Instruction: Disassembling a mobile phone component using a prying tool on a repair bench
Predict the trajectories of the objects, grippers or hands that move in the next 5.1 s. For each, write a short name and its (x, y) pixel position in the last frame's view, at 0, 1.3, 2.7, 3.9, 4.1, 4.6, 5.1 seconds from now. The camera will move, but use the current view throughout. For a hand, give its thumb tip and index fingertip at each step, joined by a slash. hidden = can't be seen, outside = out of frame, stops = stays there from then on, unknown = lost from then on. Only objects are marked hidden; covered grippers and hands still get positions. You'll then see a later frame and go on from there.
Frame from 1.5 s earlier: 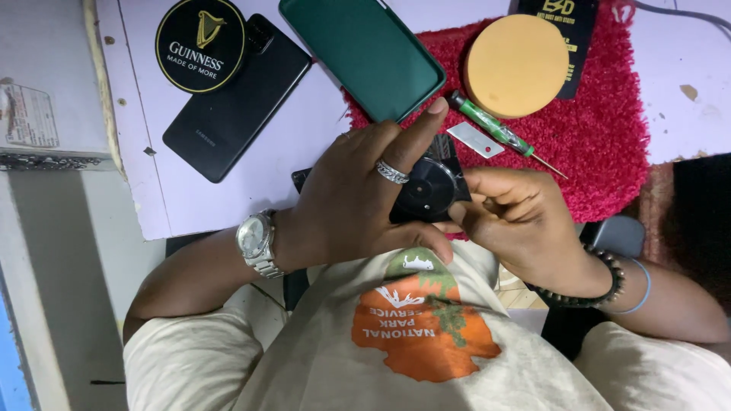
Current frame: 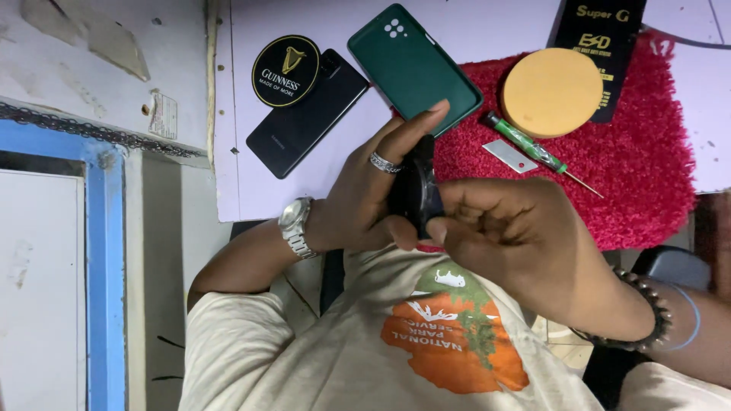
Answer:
black phone back cover with round camera ring: (418, 188) (398, 168) (409, 149) (383, 190) (376, 155) (414, 177) (403, 242)
left hand: (402, 248)/(436, 111) (444, 236)/(422, 99) (429, 192)/(408, 84) (436, 216)/(433, 191) (431, 181)/(436, 161) (394, 165)/(405, 158) (430, 320)/(450, 304)
right hand: (426, 230)/(425, 249) (446, 205)/(438, 204) (471, 145)/(449, 162) (495, 180)/(441, 128) (472, 183)/(447, 138) (502, 142)/(499, 130) (525, 182)/(564, 154)

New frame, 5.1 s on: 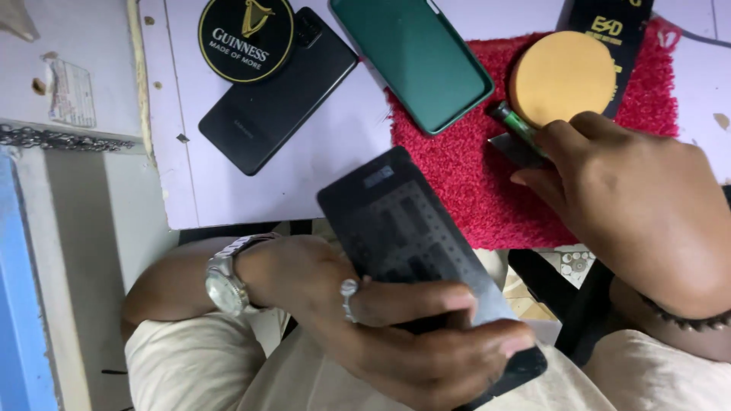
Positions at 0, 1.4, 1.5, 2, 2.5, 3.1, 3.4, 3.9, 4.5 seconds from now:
black phone back cover with round camera ring: (428, 268) (407, 188) (406, 190) (410, 188) (411, 193) (414, 198) stops
flat metal prying blade: (512, 150) (506, 182) (506, 184) (481, 188) (484, 172) (473, 171) (469, 173) (462, 169) (460, 178)
left hand: (469, 362)/(496, 348) (429, 209)/(425, 148) (426, 210)/(423, 149) (430, 209)/(420, 142) (436, 215)/(426, 159) (426, 222)/(429, 159) (424, 218)/(431, 172) (426, 218)/(421, 183) (425, 223)/(429, 171)
right hand: (522, 177)/(561, 149) (516, 152)/(510, 152) (510, 158)/(510, 147) (485, 205)/(493, 183) (508, 178)/(487, 172) (488, 177)/(476, 172) (490, 174)/(475, 171) (475, 169)/(472, 179) (463, 194)/(498, 201)

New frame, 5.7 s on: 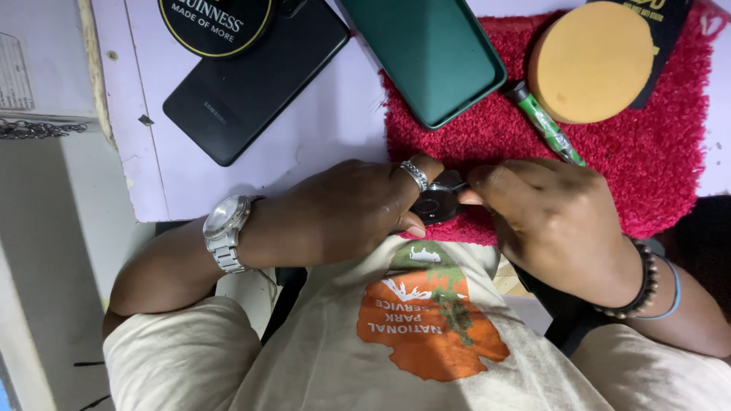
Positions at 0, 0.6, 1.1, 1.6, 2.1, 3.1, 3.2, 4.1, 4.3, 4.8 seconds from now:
black phone back cover with round camera ring: (417, 203) (419, 202) (418, 202) (425, 177) (407, 168) (401, 154) (401, 153) (393, 154) stops
flat metal prying blade: (459, 187) (458, 190) (475, 188) (493, 143) (518, 168) (493, 185) (491, 186) (477, 187) stops
left hand: (413, 227)/(435, 182) (420, 232)/(435, 177) (428, 236)/(443, 166) (446, 262)/(430, 118) (397, 161)/(472, 136) (409, 153)/(477, 145) (415, 161)/(477, 145) (404, 145)/(484, 145) (404, 151)/(483, 151) (411, 150)/(486, 150)
right hand: (468, 194)/(486, 200) (456, 204)/(489, 207) (477, 208)/(517, 222) (499, 151)/(508, 190) (536, 195)/(533, 168) (514, 202)/(530, 208) (512, 205)/(527, 213) (488, 209)/(506, 195) (499, 222)/(514, 214) (490, 208)/(533, 231)

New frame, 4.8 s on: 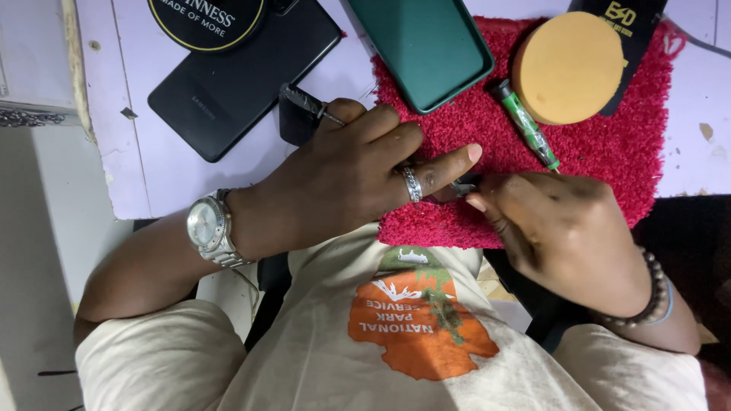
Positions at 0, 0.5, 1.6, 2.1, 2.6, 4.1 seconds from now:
black phone back cover with round camera ring: (383, 148) (380, 150) (381, 148) (377, 150) (376, 154) (361, 154)
flat metal prying blade: (466, 187) (464, 192) (471, 188) (459, 191) (465, 203) (453, 199)
left hand: (401, 148)/(473, 148) (382, 134)/(487, 152) (393, 144)/(487, 151) (396, 145)/(479, 152) (403, 148)/(431, 153) (390, 147)/(386, 162)
right hand: (475, 206)/(515, 227) (467, 213)/(481, 200) (478, 208)/(516, 225) (466, 212)/(474, 201) (459, 223)/(487, 213) (469, 211)/(495, 200)

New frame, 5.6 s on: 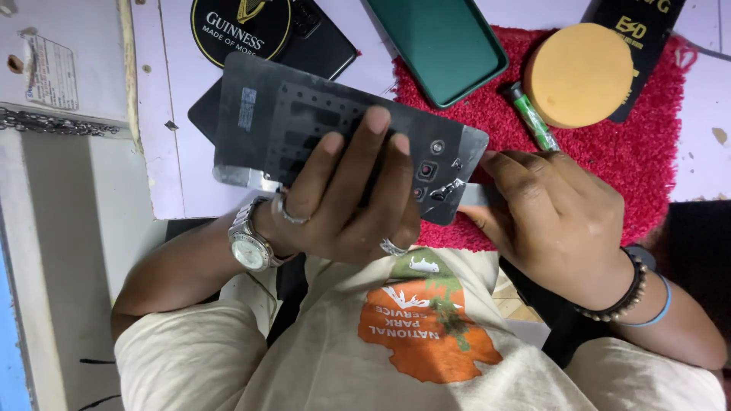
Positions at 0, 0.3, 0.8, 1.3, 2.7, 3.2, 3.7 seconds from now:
black phone back cover with round camera ring: (348, 139) (363, 190) (395, 187) (396, 184) (432, 191) (442, 173) (425, 172)
flat metal prying blade: (474, 195) (500, 230) (501, 163) (486, 170) (513, 106) (517, 76) (466, 64)
black Super G screen protector pack: (630, 31) (630, 31) hidden hidden hidden hidden (555, 337)
left hand: (419, 234)/(406, 149) (424, 223)/(411, 214) (406, 171)/(398, 160) (402, 163)/(408, 154) (387, 127)/(433, 134) (340, 106)/(446, 112) (343, 99)/(443, 102)
right hand: (461, 204)/(494, 162) (504, 211)/(512, 179) (501, 173)/(508, 170) (508, 171)/(508, 194) unknown

